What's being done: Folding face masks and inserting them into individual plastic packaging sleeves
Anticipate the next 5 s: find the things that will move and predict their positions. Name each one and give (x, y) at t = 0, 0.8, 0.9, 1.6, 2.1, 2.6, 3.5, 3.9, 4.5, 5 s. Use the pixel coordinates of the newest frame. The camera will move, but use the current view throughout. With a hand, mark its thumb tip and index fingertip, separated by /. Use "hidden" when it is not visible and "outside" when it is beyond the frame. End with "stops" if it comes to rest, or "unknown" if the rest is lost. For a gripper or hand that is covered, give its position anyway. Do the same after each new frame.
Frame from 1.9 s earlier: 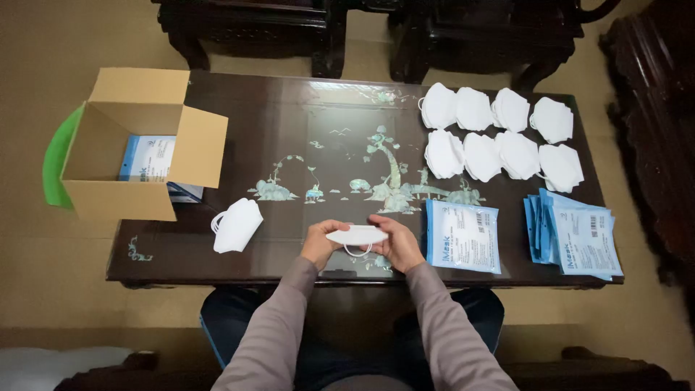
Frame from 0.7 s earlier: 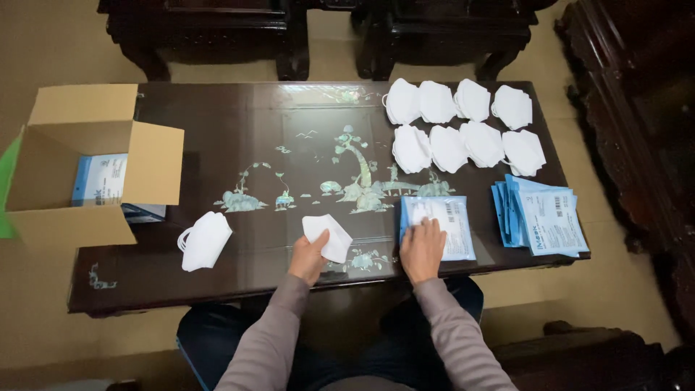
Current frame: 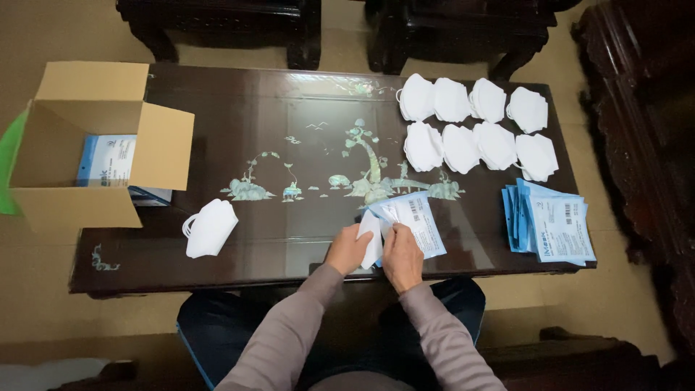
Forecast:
blue and white plastic mask sleeve: (408, 226) (373, 228) (368, 231) (359, 228) (358, 229) (377, 230) (448, 230) stops
white folded face mask: (212, 227) (212, 227) (212, 227) (212, 227) (212, 227) (212, 227) (212, 227) (212, 227) (213, 223) (270, 230)
left hand: (370, 232)/(367, 232) (371, 217)/(379, 230) (367, 216)/(346, 220) (346, 221)/(344, 221) (342, 233)/(333, 207) (322, 224)/(315, 203) (256, 213)/(250, 199) (215, 227)/(194, 214) (216, 228)/(192, 221) (261, 227)/(257, 229)
right hand: (392, 232)/(394, 230) (349, 249)/(352, 252) (363, 239)/(364, 240) (378, 224)/(380, 222) (350, 223)/(367, 202) (370, 223)/(379, 204) (350, 236)/(357, 212) (350, 234)/(357, 213) (350, 234)/(358, 213) (357, 222)/(364, 202)

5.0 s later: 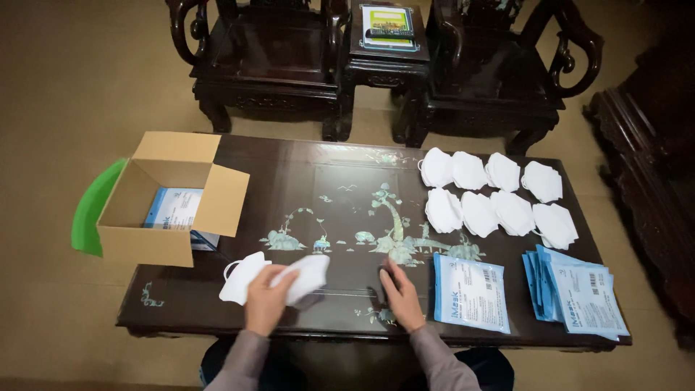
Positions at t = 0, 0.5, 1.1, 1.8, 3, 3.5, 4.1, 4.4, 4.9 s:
blue and white plastic mask sleeve: (470, 292) (470, 292) (470, 292) (470, 292) (434, 282) (420, 282) (415, 280) (400, 277) (381, 282)
white folded face mask: (303, 277) (358, 263) (360, 257) (355, 276) (392, 289) (393, 294) (383, 279) hidden hidden
left hand: (295, 274)/(292, 276) (353, 264)/(349, 267) (355, 275)/(354, 270) (349, 265)/(351, 269) (391, 282)/(390, 280) (394, 289)/(391, 285) (403, 273)/(395, 276) (403, 258)/(396, 266) (381, 281)/(375, 276)
right hand: (382, 274)/(388, 257) (369, 268)/(371, 267) (368, 272)/(370, 270) (370, 272)/(375, 271) (412, 293)/(416, 290) (406, 292)/(407, 289) (383, 283)/(390, 297) (373, 283)/(379, 292) (412, 280)/(427, 268)

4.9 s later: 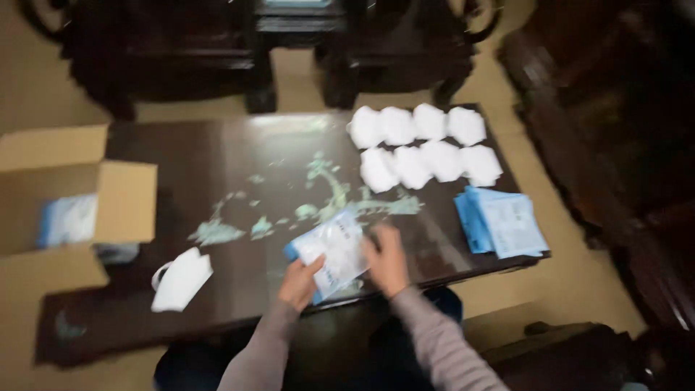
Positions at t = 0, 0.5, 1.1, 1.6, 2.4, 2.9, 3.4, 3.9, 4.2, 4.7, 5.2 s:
blue and white plastic mask sleeve: (329, 254) (329, 251) (325, 256) (355, 243) (407, 236) stops
white folded face mask: (181, 279) (181, 279) (181, 279) (181, 279) (181, 279) (179, 278) (182, 278) (276, 260) (305, 233) (309, 251) (300, 252)
left hand: (330, 253)/(323, 248) (319, 249)/(317, 252) (316, 258)/(303, 237) (276, 259)/(263, 243) (272, 258)/(260, 245) (180, 288)/(161, 289) (179, 288)/(168, 290) (260, 255)/(251, 248) (300, 240)/(294, 241) (308, 262)/(303, 247) (288, 242)/(296, 244)
right hand: (359, 245)/(372, 230) (352, 247)/(355, 239) (324, 253)/(331, 233) (352, 246)/(361, 226) (319, 260)/(322, 238) (317, 259)/(321, 239) (317, 259)/(321, 239) (309, 248)/(304, 237) (313, 238)/(315, 243) (324, 247)/(318, 242) (315, 243)/(318, 239)

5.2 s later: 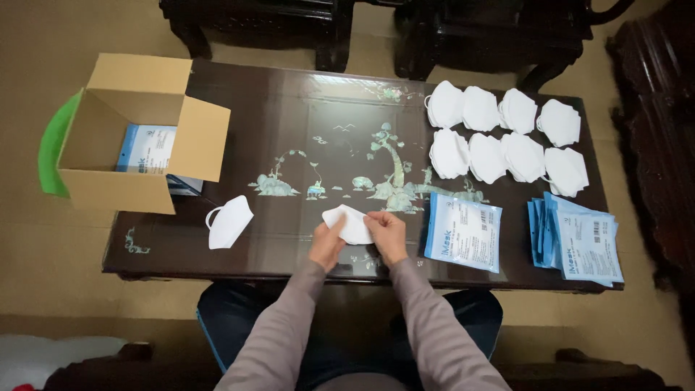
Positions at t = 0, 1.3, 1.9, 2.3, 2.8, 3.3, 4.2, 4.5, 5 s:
blue and white plastic mask sleeve: (464, 232) (419, 226) (414, 230) (402, 233) (375, 237) (375, 230) (435, 233) (471, 238) (471, 238)
white folded face mask: (350, 224) (375, 236) (381, 242) hidden hidden hidden hidden hidden hidden
left hand: (340, 212)/(345, 215) (379, 230)/(376, 230) (379, 235)/(376, 233) (384, 216)/(390, 229) (374, 229)/(371, 229) (364, 225)/(353, 223) (331, 227)/(320, 206) (332, 227)/(320, 207) (271, 216)/(258, 205)
right hand: (365, 218)/(368, 215) (396, 243)/(396, 239) (398, 239)/(401, 237) (381, 247)/(385, 250) (413, 228)/(424, 221) (393, 224)/(407, 211) (427, 231)/(433, 213) (460, 234)/(469, 217) (367, 231)/(376, 210)

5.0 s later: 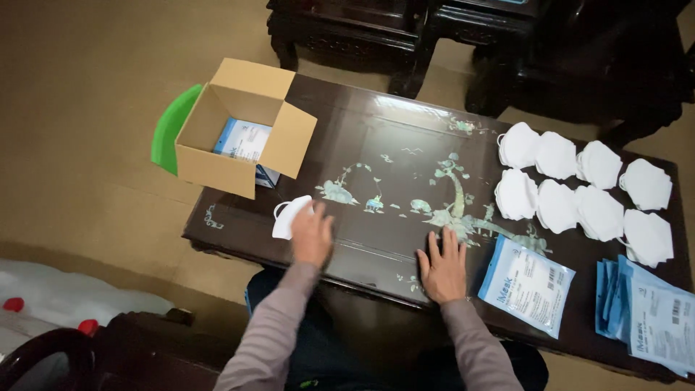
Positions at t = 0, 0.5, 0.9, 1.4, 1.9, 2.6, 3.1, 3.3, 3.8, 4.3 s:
blue and white plastic mask sleeve: (527, 283) (527, 283) (527, 283) (527, 283) (527, 283) (527, 282) (527, 283) (528, 284) (530, 287) (465, 268)
white folded face mask: (291, 217) (297, 217) (328, 217) (410, 227) (402, 250) (391, 243) (394, 245) (396, 246) (397, 247) (417, 257)
left hand: (331, 219)/(322, 207) (294, 228)/(279, 222) (316, 225)/(313, 221) (400, 233)/(395, 230) (396, 251)/(396, 237) (394, 238)/(393, 238) (397, 240)/(396, 239) (398, 240)/(397, 239) (398, 242)/(397, 240) (418, 253)/(419, 254)
right hand: (418, 254)/(430, 235) (418, 252)/(431, 235) (425, 247)/(435, 232) (410, 239)/(410, 244) (423, 242)/(417, 237) (485, 257)/(509, 252) (493, 271)/(510, 268) (490, 275)/(507, 269) (496, 276)/(505, 272) (441, 270)/(439, 263)

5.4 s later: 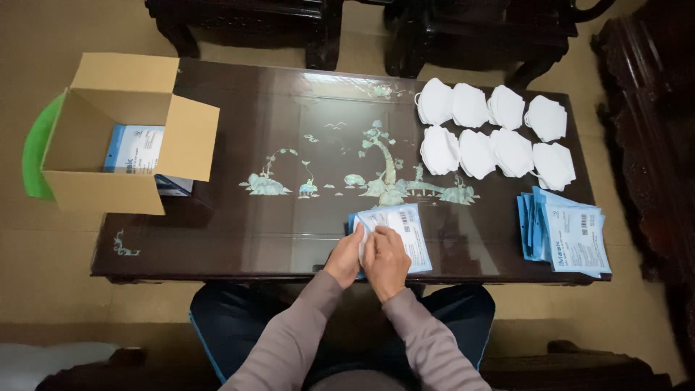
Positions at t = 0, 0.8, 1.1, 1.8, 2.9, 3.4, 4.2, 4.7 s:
blue and white plastic mask sleeve: (391, 239) (370, 234) (367, 238) (345, 223) (339, 219) (349, 217) (99, 132) (148, 148)
left hand: (365, 219)/(378, 229) (354, 223)/(356, 224) (348, 226)/(346, 231) (345, 225)/(330, 202) (351, 226)/(338, 203) (335, 221)/(318, 208) (76, 133)/(62, 125) (138, 139)/(120, 117)
right hand: (372, 236)/(371, 240) (396, 226)/(405, 217) (382, 232)/(384, 227) (363, 216)/(389, 193) (358, 222)/(377, 202) (364, 219)/(376, 209) (373, 217)/(391, 200) (373, 214)/(390, 198)

